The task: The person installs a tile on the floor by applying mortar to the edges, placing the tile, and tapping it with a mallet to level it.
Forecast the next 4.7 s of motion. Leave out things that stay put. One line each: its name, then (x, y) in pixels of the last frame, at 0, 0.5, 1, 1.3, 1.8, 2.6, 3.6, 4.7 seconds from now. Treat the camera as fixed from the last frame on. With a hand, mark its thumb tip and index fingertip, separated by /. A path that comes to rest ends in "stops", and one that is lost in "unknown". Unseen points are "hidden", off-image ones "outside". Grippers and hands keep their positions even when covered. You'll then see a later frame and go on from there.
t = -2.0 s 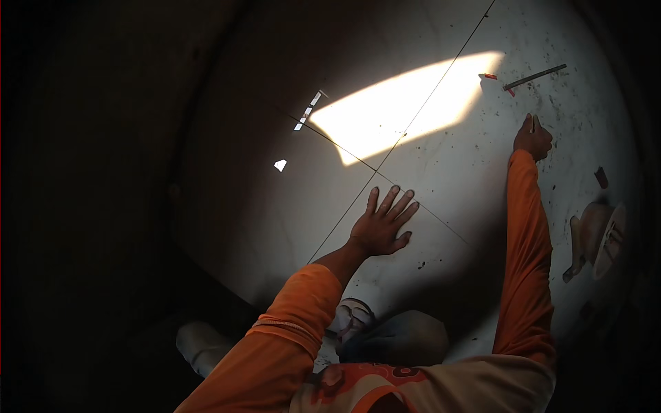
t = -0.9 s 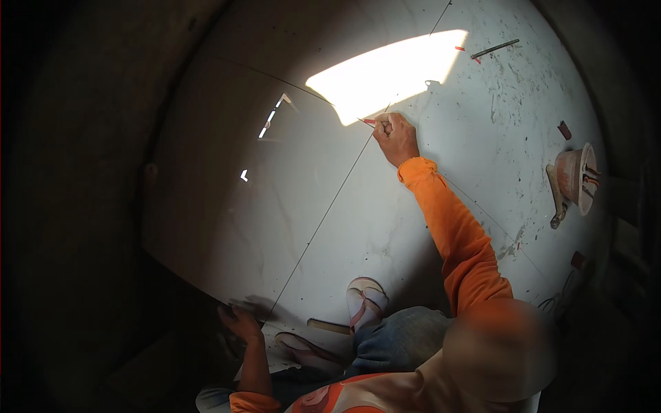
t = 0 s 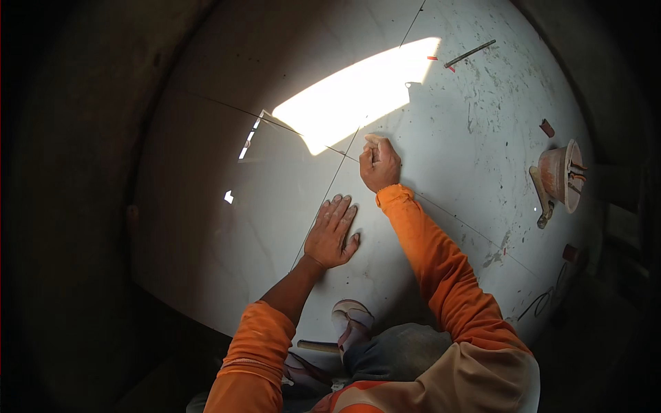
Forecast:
small red tile spacer: (432, 58) (432, 58) (327, 60) (255, 75) hidden hidden hidden hidden
left hand: (354, 232)/(355, 205) (197, 281)/(197, 277) (177, 282)/(176, 278) (244, 238)/(224, 228) (305, 238)/(286, 221) (290, 227)/(272, 210) (296, 239)/(278, 221) (248, 296)/(233, 300)
right hand: (368, 149)/(368, 138) (377, 150)/(378, 148) (437, 61)/(440, 61) (262, 78)/(256, 77) (197, 98)/(197, 95) (193, 98)/(194, 95) (192, 90)/(195, 77) (178, 101)/(180, 94)

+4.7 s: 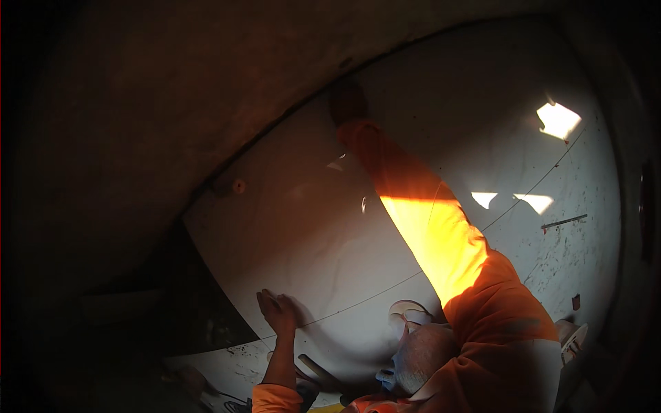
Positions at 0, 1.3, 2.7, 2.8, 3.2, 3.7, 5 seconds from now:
left hand: (282, 298)/(265, 291) (226, 303)/(207, 289) (218, 358)/(214, 351) (214, 354)/(208, 347) (221, 354)/(215, 346) (220, 349)/(215, 341) (208, 337)/(204, 336)
right hand: (329, 98)/(334, 92) (393, 124)/(405, 111) (433, 266)/(424, 264) (431, 266)/(423, 263) (422, 271)/(415, 266) (493, 244)/(498, 234) (498, 303)/(512, 297)

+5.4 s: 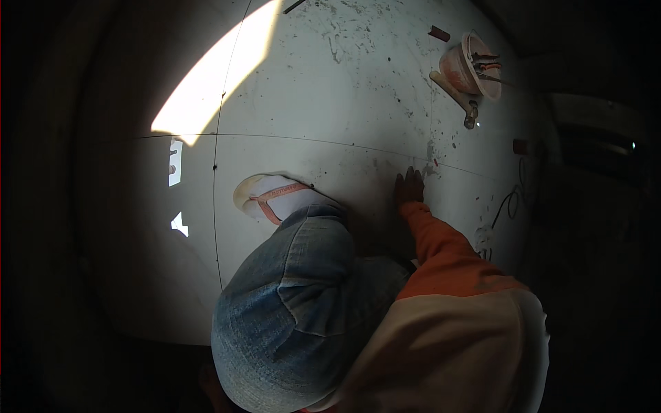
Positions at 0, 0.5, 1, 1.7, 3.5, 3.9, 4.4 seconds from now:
rubber mallet with wooden handle: (300, 319) (300, 319) (300, 319) (300, 319) (293, 316) (299, 307) (329, 274)
trowel with thick wooden handle: (78, 266) (78, 266) (78, 266) (78, 266) (78, 266) (69, 260) (92, 326)
mortar-covered putty knife: hidden (213, 377) (224, 387) (217, 386) stops
left hand: (210, 367)/(210, 365) (223, 391)/(219, 388) (217, 372)/(210, 367) (236, 328)/(225, 335) (100, 272)/(82, 273) (77, 248)/(72, 249) (88, 307)/(86, 308)
right hand: (400, 175)/(410, 167) (428, 138)/(434, 134) (382, 110)/(388, 109) (233, 319)/(229, 318) (302, 330)/(293, 320) (310, 316)/(298, 306) (343, 260)/(344, 249)

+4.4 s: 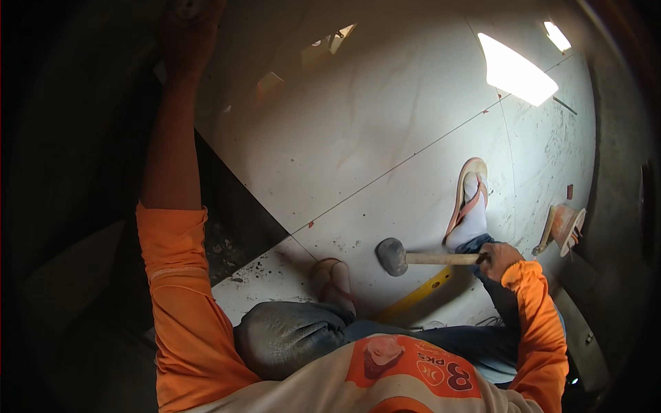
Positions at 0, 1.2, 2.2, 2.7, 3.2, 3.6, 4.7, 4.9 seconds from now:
rubber mallet with wooden handle: (423, 258) (424, 229) stops
trowel with thick wooden handle: (186, 10) outside outside hidden hidden hidden hidden hidden
left hand: outside (193, 115)/(185, 114) (231, 11)/(216, 9) (226, 2)/outside (222, 2)/outside (220, 4)/outside (220, 8)/outside (224, 10)/outside
right hand: (484, 262)/(485, 256) outside outside outside (454, 200)/(459, 187) (464, 184)/(454, 184) (468, 183)/(454, 184) (471, 182)/(458, 184)

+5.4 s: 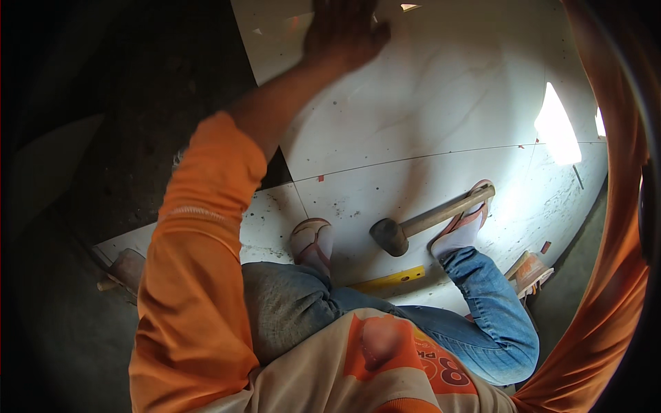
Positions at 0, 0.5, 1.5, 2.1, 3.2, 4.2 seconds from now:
rubber mallet with wooden handle: (423, 221) (423, 221) (417, 206) (462, 84) (479, 38) outside
left hand: (384, 21)/outside (337, 183)/(351, 160) outside outside outside outside
right hand: (483, 198)/(469, 189) (463, 127)/(472, 110) (444, 224)/(457, 215) (465, 128)/(453, 146) (514, 53)/(510, 82) outside/(484, 13)

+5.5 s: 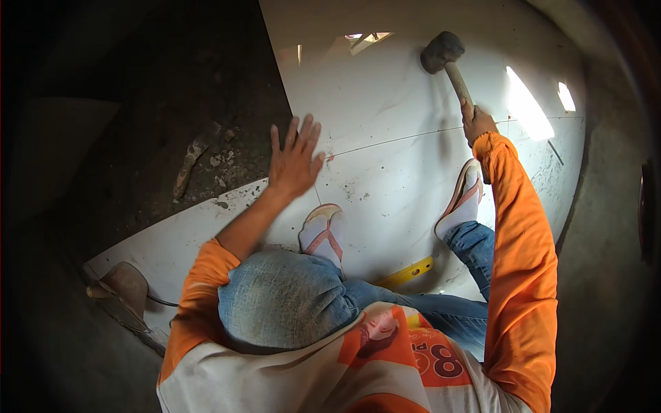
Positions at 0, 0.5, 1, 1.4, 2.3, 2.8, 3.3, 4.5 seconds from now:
rubber mallet with wooden handle: (456, 81) (425, 182) (494, 175) (500, 196) (478, 184) (471, 194) (478, 194) (505, 170)
left hand: (321, 153)/(316, 123) (316, 189)/(312, 161) (348, 141)/(364, 114) (425, 150)/(441, 133) (458, 128)/(471, 113) (489, 84)/(498, 66) (489, 51)/(493, 30) (457, 155)/(468, 136)
right hand: (460, 99)/(465, 118) (433, 206)/(437, 220) (505, 200)/(513, 217) (490, 210)/(482, 221) (472, 200)/(463, 207) (457, 205)/(452, 209) (463, 201)/(458, 215) (493, 181)/(488, 191)

